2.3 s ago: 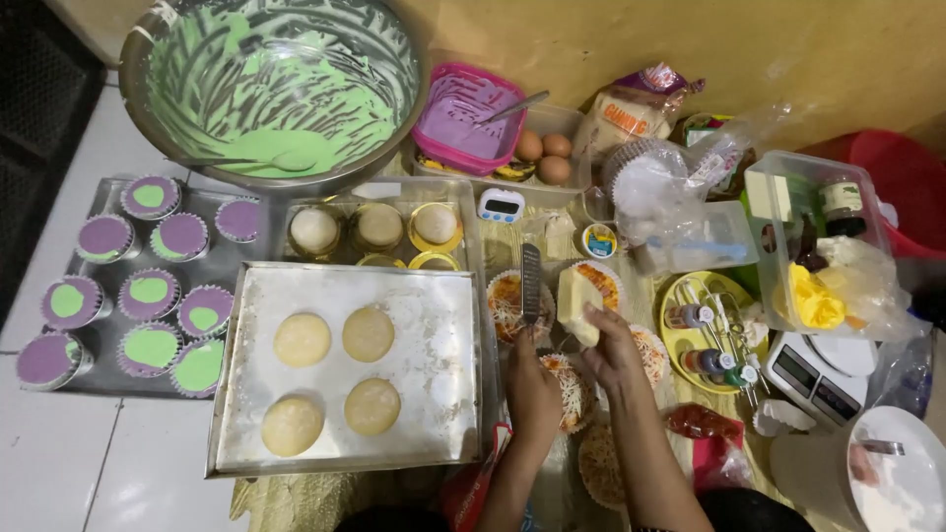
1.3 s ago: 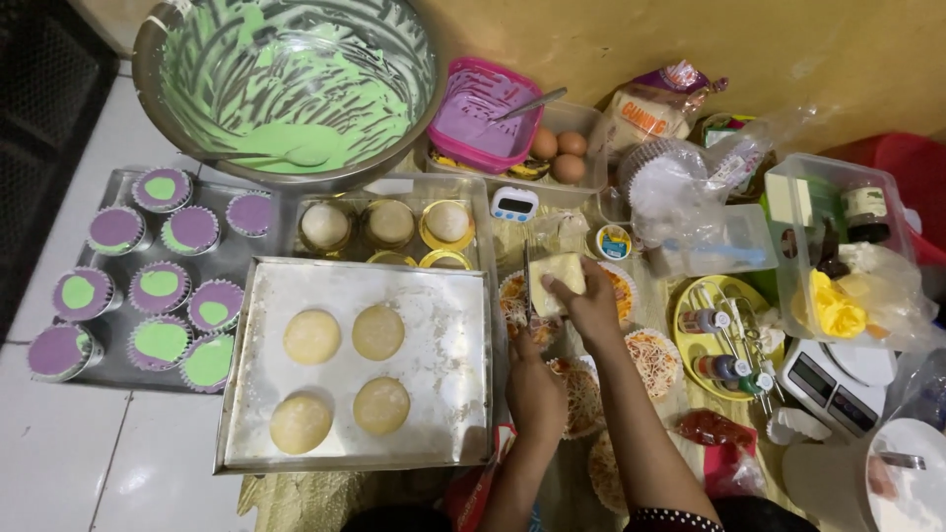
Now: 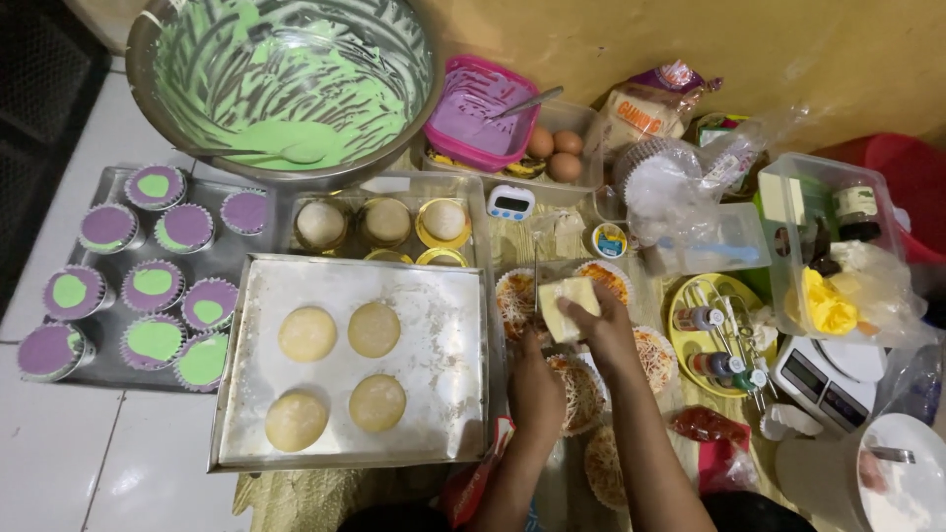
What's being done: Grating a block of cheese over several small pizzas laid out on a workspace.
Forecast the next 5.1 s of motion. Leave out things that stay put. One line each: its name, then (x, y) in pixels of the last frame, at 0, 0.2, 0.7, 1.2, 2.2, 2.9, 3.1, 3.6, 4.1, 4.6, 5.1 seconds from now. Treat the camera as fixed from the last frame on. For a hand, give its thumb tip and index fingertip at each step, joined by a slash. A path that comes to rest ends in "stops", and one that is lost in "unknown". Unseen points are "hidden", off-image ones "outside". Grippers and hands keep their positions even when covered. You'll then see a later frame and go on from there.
pale yellow cheese block: (568, 306) (571, 293) (567, 305) (570, 282) (587, 317) (587, 311) (594, 313) (600, 318) (591, 338) (565, 323) (585, 330)
flat metal hand grater: (535, 287) (539, 286) (536, 285) (539, 282) (556, 293) (559, 300) (564, 305) (566, 308) (558, 313) (536, 314) (549, 315)
left hand: (540, 370)/(534, 331) (540, 373)/(543, 333) (540, 372)/(540, 337) (544, 373)/(535, 326) (551, 383)/(554, 331) (554, 381)/(552, 343) (558, 386)/(553, 342) (558, 389)/(554, 347) (559, 399)/(550, 358) (547, 402)/(539, 365) (552, 403)/(543, 363)
right hand: (565, 307)/(575, 284) (567, 291)/(575, 275) (563, 304)/(572, 286) (568, 279)/(574, 266) (585, 316)/(588, 297) (585, 306)/(588, 296) (594, 308)/(598, 295) (601, 314)/(601, 301) (593, 335)/(592, 322) (565, 319)/(573, 305) (587, 327)/(593, 317)

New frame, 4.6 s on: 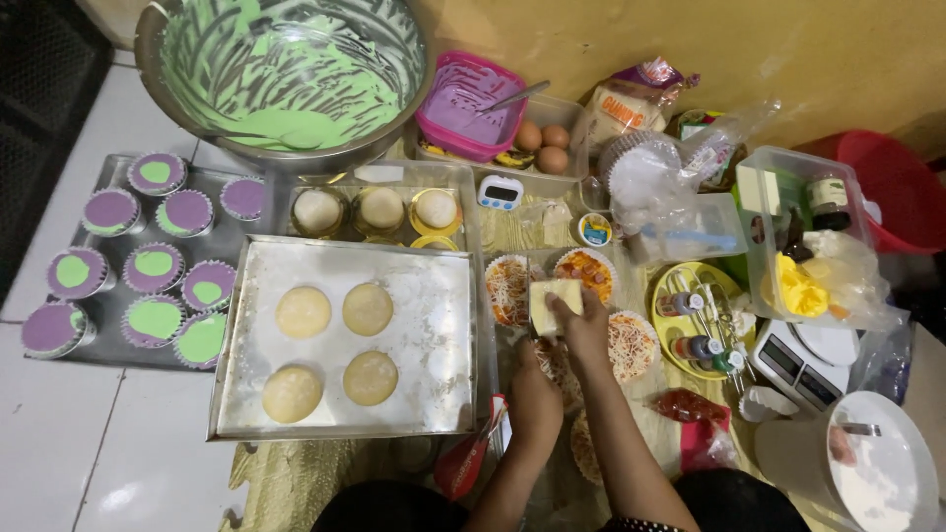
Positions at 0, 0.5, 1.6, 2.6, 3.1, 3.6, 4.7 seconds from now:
pale yellow cheese block: (556, 304) (574, 310) (569, 295) (617, 320) (608, 356) (604, 370) (605, 377)
flat metal hand grater: (528, 296) (540, 297) (528, 282) (580, 280) (593, 267) (617, 284) (604, 271)
left hand: (539, 380)/(532, 345) (544, 381)/(535, 343) (537, 361)/(528, 326) (559, 368)/(564, 326) (592, 343)/(586, 318) (589, 353)/(590, 350) (597, 341)/(593, 333)
right hand: (555, 300)/(564, 288) (577, 307)/(582, 299) (568, 289)/(584, 275) (636, 310)/(614, 307) (613, 352)/(615, 327) (609, 350)/(595, 338) (599, 376)/(597, 353)

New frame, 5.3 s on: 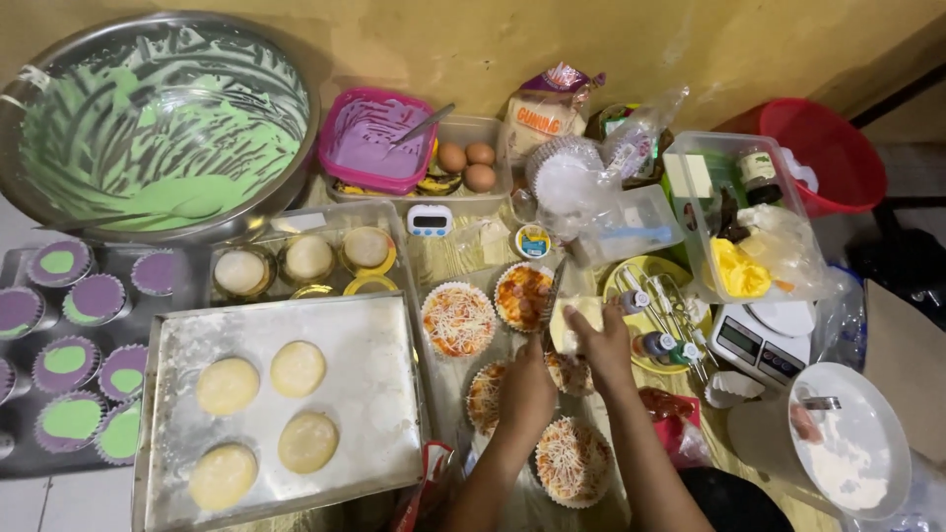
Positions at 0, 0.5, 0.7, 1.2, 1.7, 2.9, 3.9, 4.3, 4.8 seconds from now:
pale yellow cheese block: (576, 322) (588, 304) (593, 313) (586, 319) (589, 309) (563, 305) (552, 288) (564, 288) (568, 290)
flat metal hand grater: (554, 296) (560, 300) (562, 298) (560, 299) (562, 298) (533, 296) (522, 289) (527, 285) (531, 284)
left hand: (541, 371)/(536, 339) (544, 377)/(544, 348) (554, 374)/(545, 339) (558, 375)/(552, 348) (560, 373)/(552, 341) (547, 366)/(535, 338) (535, 356)/(527, 330) (540, 359)/(530, 329) (543, 354)/(532, 323)
right hand: (565, 309)/(582, 315) (576, 281)/(601, 296) (592, 297)/(605, 306) (583, 300)/(595, 311) (590, 293)/(598, 302) (568, 291)/(579, 297) (548, 275)/(561, 281) (555, 275)/(568, 280) (558, 279)/(573, 282)

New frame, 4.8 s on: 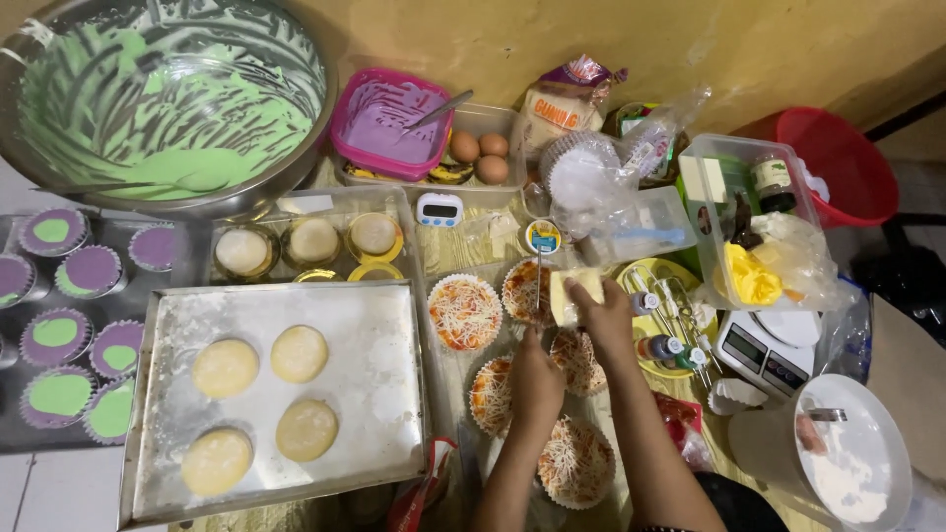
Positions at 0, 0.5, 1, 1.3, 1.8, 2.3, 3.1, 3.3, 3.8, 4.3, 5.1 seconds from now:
pale yellow cheese block: (575, 294) (560, 276) (570, 279) (588, 283) (578, 289) (588, 281) (589, 290) (593, 295) (600, 312) (598, 324) (582, 319)
flat metal hand grater: (538, 287) (533, 279) (538, 278) (540, 277) (551, 278) (552, 274) (563, 281) (567, 282) (574, 294) (567, 299) (547, 299)
left hand: (548, 360)/(537, 327) (536, 349)/(533, 321) (536, 347)/(532, 317) (541, 341)/(536, 314) (549, 348)/(540, 314) (550, 353)/(542, 319) (560, 357)/(550, 323) (561, 356)/(552, 322) (569, 365)/(564, 333) (567, 373)/(556, 337) (552, 380)/(538, 341)
right hand: (566, 283)/(580, 287) (547, 258)/(563, 265) (565, 267)/(576, 275) (581, 269)/(590, 278) (568, 277)/(582, 280) (588, 266)/(597, 277) (586, 276)/(596, 285) (594, 279)/(602, 289) (596, 298)/(603, 307) (591, 310)/(600, 311) (582, 309)/(586, 311)

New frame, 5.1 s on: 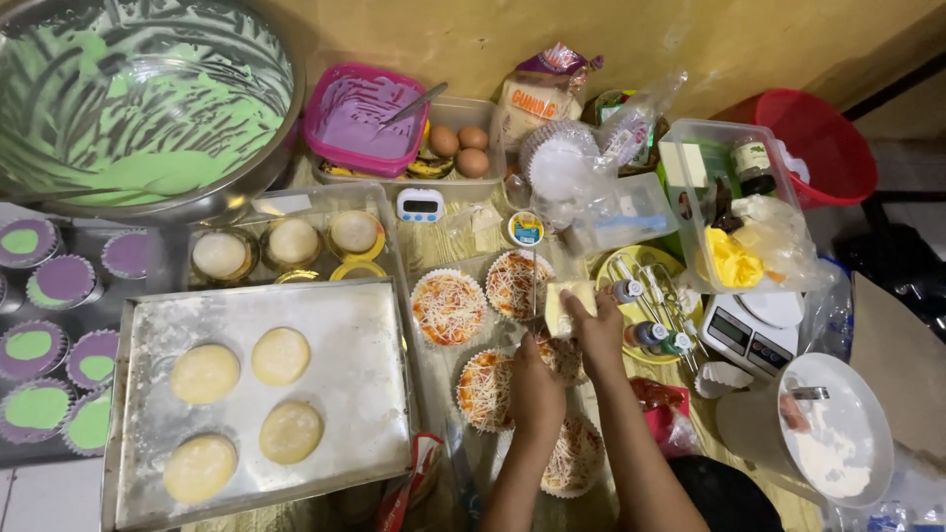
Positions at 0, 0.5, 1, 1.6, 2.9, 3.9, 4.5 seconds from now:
pale yellow cheese block: (569, 306) (566, 304) (567, 308) (569, 300) (617, 455) (593, 463) (602, 460)
flat metal hand grater: (534, 288) (532, 290) (540, 289) (540, 286) (561, 438) stops
left hand: (542, 369)/(527, 330) (538, 368)/(525, 329) (544, 363)/(531, 327) (541, 362)/(531, 327) outside/(548, 485) stops
right hand: (569, 296)/(573, 298) (565, 297)/(573, 295) (564, 297)/(586, 295) (578, 289)/(585, 289) (621, 453)/(618, 447) (589, 458)/(598, 452) (602, 457)/(606, 448)

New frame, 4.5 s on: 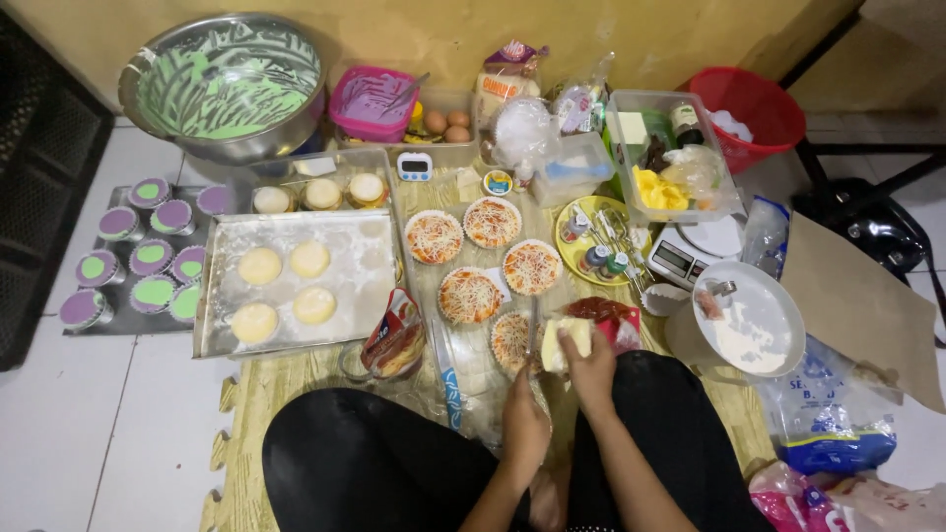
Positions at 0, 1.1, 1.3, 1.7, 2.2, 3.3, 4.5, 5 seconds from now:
pale yellow cheese block: (566, 341) (574, 339) (541, 353) (539, 354) (531, 357) (556, 340) (538, 360) (538, 364)
flat metal hand grater: (534, 331) (515, 324) (517, 327) stops
left hand: (526, 406)/(529, 360) (488, 396)/(489, 350) (494, 388)/(496, 353) (497, 396)/(495, 358) (496, 393)/(493, 357) (498, 401)/(499, 358) (492, 397)/(493, 360) (491, 397)/(493, 357)
right hand: (565, 336)/(571, 334) (573, 332)/(581, 330) (538, 354)/(550, 332) (534, 354)/(550, 338) (526, 361)/(541, 338) (552, 335)/(571, 328) (532, 361)/(548, 345) (532, 365)/(547, 348)

